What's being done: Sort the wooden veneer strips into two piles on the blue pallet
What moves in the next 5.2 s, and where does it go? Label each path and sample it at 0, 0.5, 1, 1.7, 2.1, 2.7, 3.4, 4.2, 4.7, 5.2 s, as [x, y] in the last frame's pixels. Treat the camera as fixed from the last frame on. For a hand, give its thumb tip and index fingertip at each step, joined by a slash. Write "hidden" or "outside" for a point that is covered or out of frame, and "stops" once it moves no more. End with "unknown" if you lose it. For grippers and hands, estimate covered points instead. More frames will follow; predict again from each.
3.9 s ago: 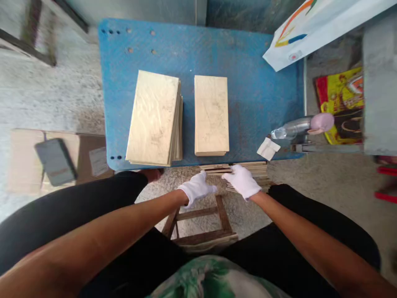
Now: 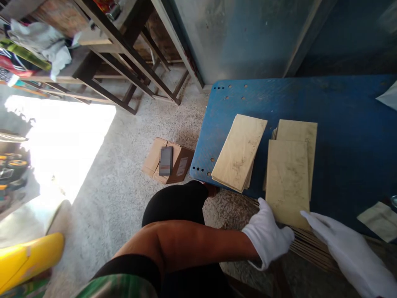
wooden veneer strip: hidden [299, 189] [295, 189] [320, 238] [293, 244] [281, 219] [281, 218] [284, 213] hidden hidden
wooden veneer strip: [298, 134] [298, 134] [298, 134] [298, 134] [298, 134] [298, 134] [298, 134] [298, 134] [300, 154] [299, 155]

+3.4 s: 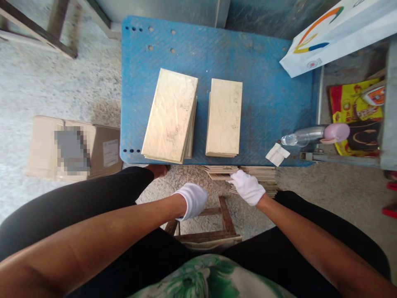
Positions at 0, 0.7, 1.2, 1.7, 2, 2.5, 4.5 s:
wooden veneer strip: [225, 117] [225, 117] [225, 117] [224, 118] [223, 136] [231, 144] [223, 190]
left hand: [201, 207]/[200, 203] [216, 159]/[211, 151] [218, 156]/[210, 134] unknown
right hand: [230, 181]/[232, 178] [232, 178]/[228, 174] [239, 154]/[238, 145] [234, 154]/[232, 150] [235, 163]/[235, 171] [248, 143]/[243, 153] [237, 190]/[234, 188]

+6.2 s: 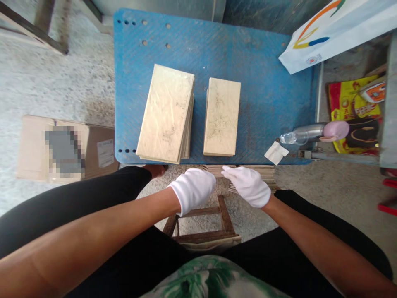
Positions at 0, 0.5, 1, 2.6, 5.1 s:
wooden veneer strip: [222, 117] [222, 118] [221, 124] [224, 144] hidden
left hand: [212, 187]/[208, 188] [219, 153]/[208, 131] [219, 159]/[215, 143] [226, 142]/[223, 134] [203, 203]/[211, 179]
right hand: [228, 176]/[225, 169] [233, 151]/[231, 143] [231, 154]/[228, 151] [253, 140]/[251, 130] [233, 171]/[232, 165]

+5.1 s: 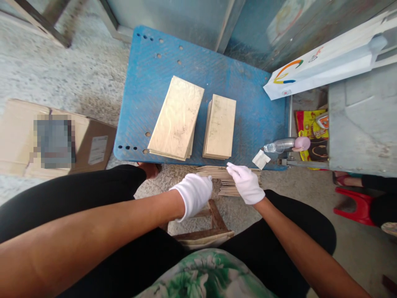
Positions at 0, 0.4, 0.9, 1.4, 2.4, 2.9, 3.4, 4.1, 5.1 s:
wooden veneer strip: [221, 126] [221, 126] [223, 125] [223, 125] [226, 128] [229, 133] [228, 141] [247, 173] [216, 190]
left hand: [207, 193]/[213, 175] [220, 165]/[211, 145] [222, 162]/[213, 145] [222, 160]/[211, 142] [230, 169]/[226, 153] [228, 135]/[223, 134] [233, 130]/[230, 130] [232, 184]/[235, 183] [207, 178]/[201, 178]
right hand: [230, 170]/[228, 165] [230, 154]/[228, 150] [228, 152]/[224, 154] [228, 151]/[224, 151] [237, 141]/[237, 154] unknown

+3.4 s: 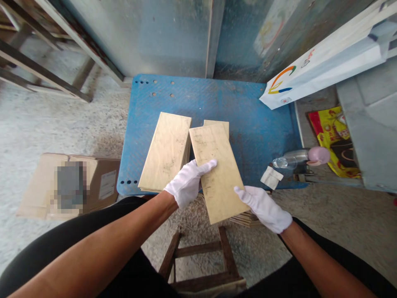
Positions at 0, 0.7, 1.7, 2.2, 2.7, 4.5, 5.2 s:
wooden veneer strip: [219, 172] [242, 213] [221, 222] hidden hidden hidden hidden
wooden veneer strip: [220, 126] [220, 126] [220, 126] [220, 126] [220, 126] [222, 153] [215, 167]
left hand: [219, 162]/[221, 158] [229, 224]/[235, 220] [197, 219]/[193, 218] [188, 223]/[188, 220] [202, 211]/[204, 186] unknown
right hand: [237, 189]/[235, 195] [255, 217]/[246, 205] [230, 223]/[227, 212] [228, 217]/[228, 212] [232, 183]/[233, 174] [234, 161]/[232, 169] [231, 192]/[231, 196]

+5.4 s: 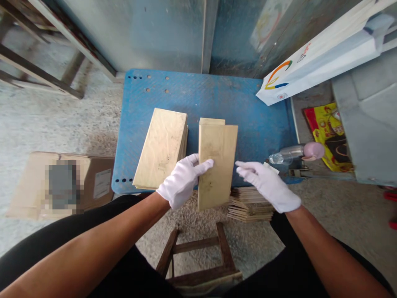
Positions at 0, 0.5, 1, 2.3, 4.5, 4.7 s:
wooden veneer strip: [217, 166] [238, 197] [223, 226] hidden hidden hidden
wooden veneer strip with dark streak: [212, 122] [212, 122] [212, 122] [212, 122] [214, 147] [210, 149]
left hand: [214, 161]/[215, 158] [228, 208]/[231, 207] [203, 217]/[209, 201] [191, 207]/[195, 198] [214, 186]/[210, 174] [215, 183]/[214, 180]
right hand: [240, 172]/[238, 165] [251, 197]/[243, 185] [237, 235]/[232, 221] [217, 208]/[216, 198] [228, 160]/[229, 170] [225, 160]/[228, 171]

